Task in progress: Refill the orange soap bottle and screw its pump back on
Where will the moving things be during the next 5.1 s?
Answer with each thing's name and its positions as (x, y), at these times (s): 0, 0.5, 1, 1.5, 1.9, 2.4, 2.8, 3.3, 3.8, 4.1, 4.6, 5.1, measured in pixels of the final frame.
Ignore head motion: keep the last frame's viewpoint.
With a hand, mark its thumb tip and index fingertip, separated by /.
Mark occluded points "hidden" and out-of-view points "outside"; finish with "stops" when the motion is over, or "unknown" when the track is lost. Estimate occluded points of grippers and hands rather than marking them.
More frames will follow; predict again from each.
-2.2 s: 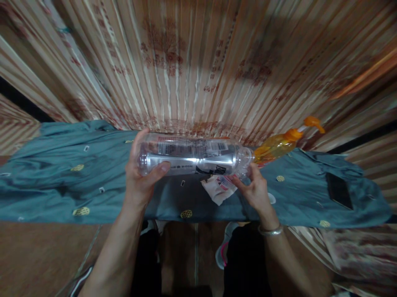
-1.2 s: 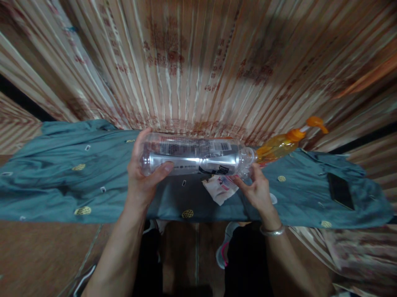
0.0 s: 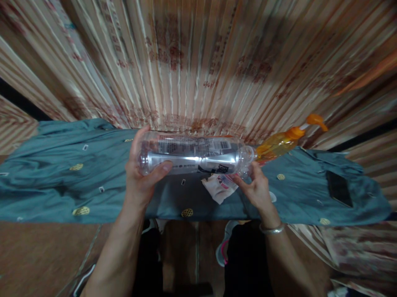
left hand: (169, 163)/(149, 128) (168, 160)/(149, 129) (172, 164)/(150, 128) (174, 164)/(150, 128) (173, 163)/(151, 130) (174, 163)/(151, 129) (169, 162)/(150, 129) (171, 162)/(151, 129) (170, 161)/(150, 129) (171, 163)/(149, 128) (169, 173)/(149, 125) (168, 169)/(147, 125)

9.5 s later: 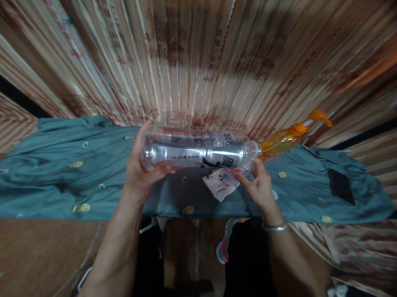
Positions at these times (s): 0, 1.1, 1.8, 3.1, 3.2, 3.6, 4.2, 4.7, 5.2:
right hand: (232, 171)/(241, 160) (232, 170)/(241, 159) (232, 171)/(241, 159) (232, 171)/(242, 158) (232, 170)/(243, 157) (232, 170)/(253, 149) (233, 170)/(245, 152) stops

